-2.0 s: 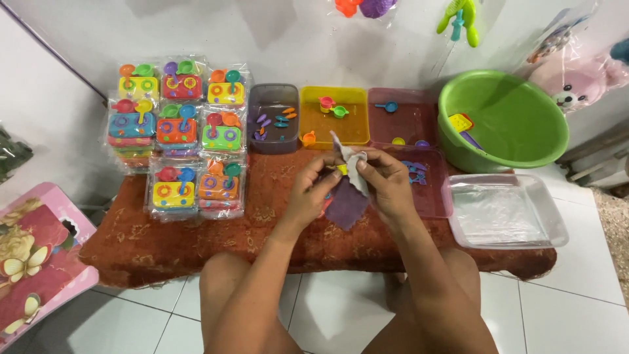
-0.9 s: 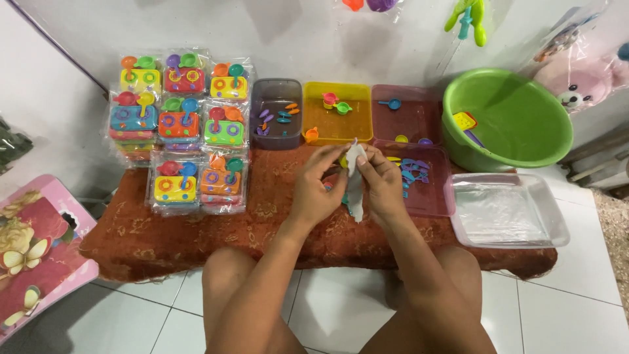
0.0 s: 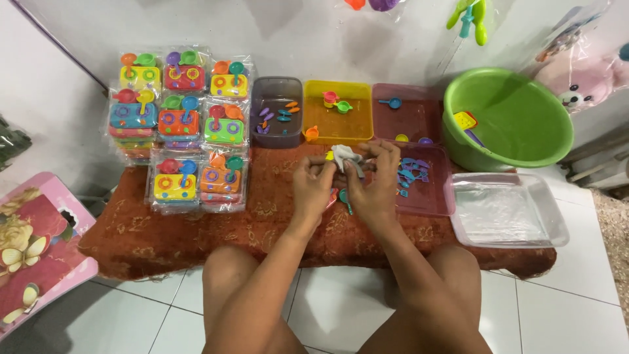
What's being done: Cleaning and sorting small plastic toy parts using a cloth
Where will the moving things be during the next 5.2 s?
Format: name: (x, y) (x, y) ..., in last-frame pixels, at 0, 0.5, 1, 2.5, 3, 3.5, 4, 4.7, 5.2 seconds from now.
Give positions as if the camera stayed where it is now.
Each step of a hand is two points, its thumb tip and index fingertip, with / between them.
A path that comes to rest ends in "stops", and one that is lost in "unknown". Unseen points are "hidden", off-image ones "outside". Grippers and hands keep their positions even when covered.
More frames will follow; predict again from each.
purple and white cloth: (346, 162) (344, 180) (342, 187) (336, 172) (349, 172) (349, 159) (351, 164) (354, 182) (352, 164)
yellow toy pot: (331, 156) (335, 161) (332, 156) (329, 153) (335, 150) (343, 151) (353, 152) (357, 155) (333, 139)
left hand: (333, 164)/(330, 160) (339, 170)/(337, 160) (327, 156)/(327, 157) (325, 157)/(329, 153) (332, 159)/(328, 148) (346, 163)/(342, 160) (348, 166)/(344, 163) (355, 171)/(352, 158) (327, 148)/(323, 131)
right hand: (347, 162)/(360, 144) (350, 161)/(349, 164) (354, 158)/(350, 156) (320, 184)/(336, 170) (367, 151)/(355, 144) (351, 163)/(343, 148) (348, 161)/(349, 151) (352, 165)/(352, 157) (388, 144)/(371, 144)

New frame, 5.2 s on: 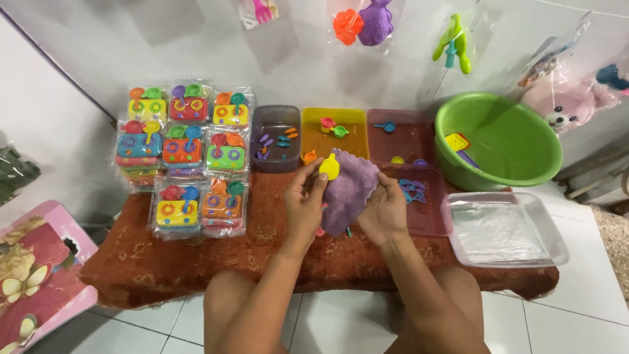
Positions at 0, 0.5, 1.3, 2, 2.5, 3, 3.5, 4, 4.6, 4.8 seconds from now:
purple and white cloth: (349, 191) (359, 204) (329, 207) (352, 196) (338, 201) (259, 215) (233, 225) (212, 216) (296, 222) (315, 220)
yellow toy pot: (329, 168) (342, 179) (323, 183) (312, 188) (294, 210) stops
small blue toy pieces: (284, 141) (284, 141) (284, 141) (284, 141) (284, 141) (284, 141) (276, 136) (264, 128) (302, 210) (303, 210)
left hand: (324, 177)/(321, 161) (344, 194)/(342, 164) (323, 177)/(326, 191) (316, 200)/(312, 192) (319, 209)/(317, 199) (274, 203)/(275, 195) (188, 237)/(199, 226) (220, 185)/(244, 175) (285, 199)/(305, 194) (302, 206)/(317, 199)
right hand: (382, 171)/(365, 172) (357, 185)/(362, 178) (336, 215)/(331, 194) (367, 184)/(371, 179) (356, 185)/(361, 180) (298, 148)/(300, 143) (288, 145)/(286, 142) (269, 121)/(271, 128) (311, 212)/(303, 205) (321, 221)/(310, 213)

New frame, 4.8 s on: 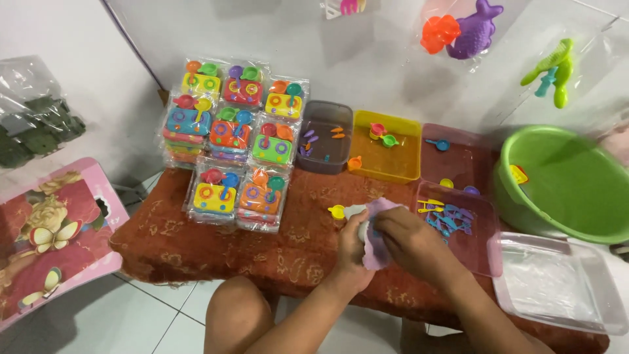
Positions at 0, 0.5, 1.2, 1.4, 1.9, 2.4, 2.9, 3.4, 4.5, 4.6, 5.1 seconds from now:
small blue toy pieces: (368, 223) (373, 226) (380, 230) (389, 237) (403, 226) (386, 236) (383, 238) (380, 240) (385, 239) (393, 232) (380, 240)
left hand: (363, 215)/(380, 212) (365, 210)/(383, 211) (364, 201)/(388, 204) (365, 205)/(385, 211) (373, 202)/(391, 204) (364, 207)/(382, 209) (369, 212)/(384, 215) (365, 209)/(385, 212) (363, 205)/(384, 213) stops
right hand: (386, 238)/(375, 227) (388, 244)/(380, 241) (388, 234)/(380, 234) (393, 234)/(386, 238) (403, 224)/(395, 222) (388, 236)/(381, 237) (399, 230)/(393, 229) (382, 244)/(377, 245) (385, 238)/(384, 240) (393, 228)/(390, 230) (379, 242)/(377, 244)

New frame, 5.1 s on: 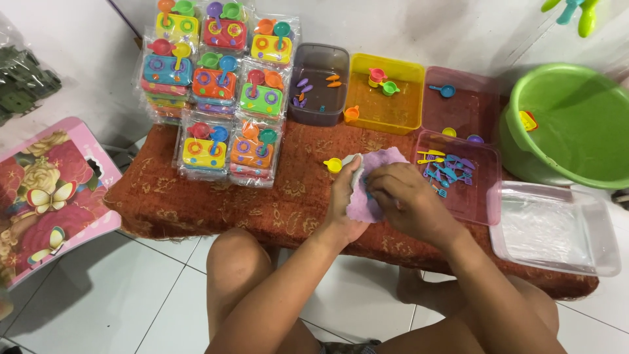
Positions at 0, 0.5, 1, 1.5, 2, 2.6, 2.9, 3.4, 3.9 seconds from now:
purple and white cloth: (368, 184) (369, 178) (275, 133) (234, 139) (228, 143) (236, 145) (246, 145) (349, 167) (382, 173)
small blue toy pieces: (369, 189) (387, 165) (376, 165) (360, 159) (341, 152) (341, 152) (341, 152) hidden hidden
small orange toy piece: (302, 97) (302, 97) (302, 97) (302, 97) (302, 97) (302, 97) (317, 117) (353, 165) hidden
left hand: (356, 149)/(377, 159) (357, 141)/(374, 141) (227, 131)/(246, 116) (192, 133)/(204, 122) (185, 136)/(199, 120) (192, 136)/(206, 121) (202, 137)/(219, 119) (329, 138)/(343, 144) (370, 153)/(383, 158)
right hand: (372, 191)/(370, 194) (393, 170)/(392, 168) (380, 172)/(383, 162) (310, 97)/(308, 97) (321, 87)/(323, 83) (318, 89)/(321, 86) (320, 87)/(323, 85) (359, 168)/(356, 166) (386, 182)/(384, 175)

